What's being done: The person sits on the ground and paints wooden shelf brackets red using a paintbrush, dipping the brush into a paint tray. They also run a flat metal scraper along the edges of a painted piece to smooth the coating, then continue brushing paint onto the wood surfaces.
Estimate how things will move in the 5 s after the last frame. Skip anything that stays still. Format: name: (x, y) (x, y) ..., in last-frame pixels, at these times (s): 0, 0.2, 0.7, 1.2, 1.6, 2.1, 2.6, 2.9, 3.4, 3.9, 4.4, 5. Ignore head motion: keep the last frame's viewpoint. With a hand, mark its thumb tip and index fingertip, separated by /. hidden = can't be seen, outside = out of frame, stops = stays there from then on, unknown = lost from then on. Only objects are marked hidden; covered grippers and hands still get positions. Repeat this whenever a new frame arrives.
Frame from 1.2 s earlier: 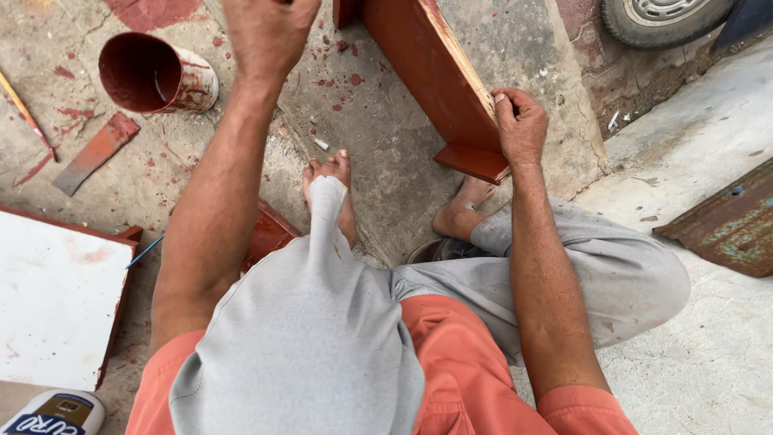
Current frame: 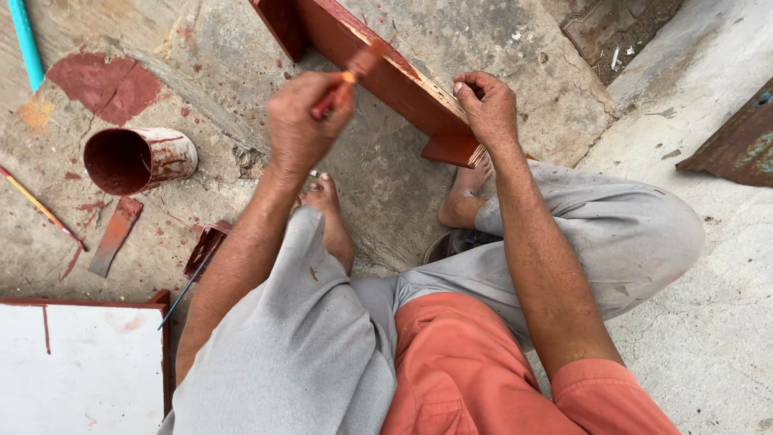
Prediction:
red-handled paintbrush: (347, 79) (336, 77) (386, 110) (441, 145) (338, 69) (377, 105) (467, 151) (464, 134) (469, 135) (446, 122) (425, 103) (451, 107)
left hand: (351, 90)/(345, 82) (345, 92)/(337, 86) (384, 119)/(375, 113) (430, 150)/(424, 139) (346, 76)/(337, 76) (379, 120)/(375, 113) (462, 157)/(456, 146) (462, 134)/(450, 125) (464, 132)/(452, 125) (446, 116)/(431, 112) (439, 98)/(430, 97) (454, 94)/(441, 92)
right hand: (459, 87)/(457, 83) (461, 88)/(460, 83) (480, 87)/(476, 85) (504, 81)/(496, 78) (497, 85)/(489, 82) (502, 82)/(493, 80) (538, 93)/(502, 90) (541, 98)/(501, 95) (533, 97)/(496, 96) (529, 97)/(494, 96) (527, 96)/(495, 96) (521, 95)/(493, 95)

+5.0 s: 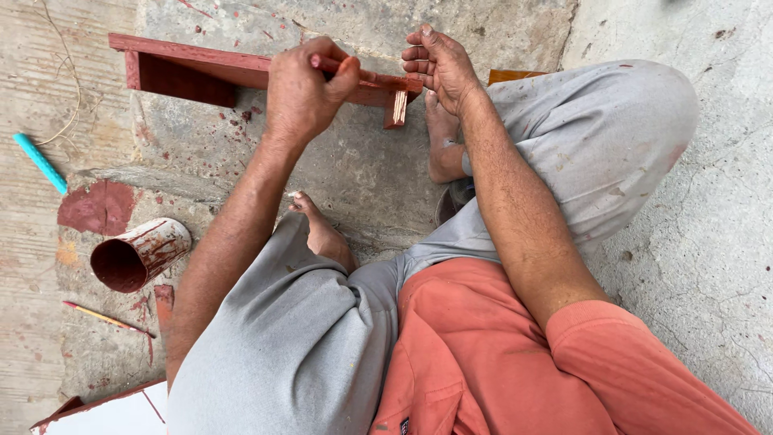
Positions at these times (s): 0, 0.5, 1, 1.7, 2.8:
red-handled paintbrush: (351, 74) (295, 92) (387, 126) (393, 128) (124, 267)
left hand: (345, 60)/(335, 65) (261, 91)/(256, 94) (379, 132)/(370, 128) (395, 140)/(386, 136) (138, 297)/(135, 293)
right hand: (422, 18)/(403, 33) (417, 24)/(401, 35) (422, 21)/(405, 35) (421, 21)/(404, 36) outside/(381, 11)

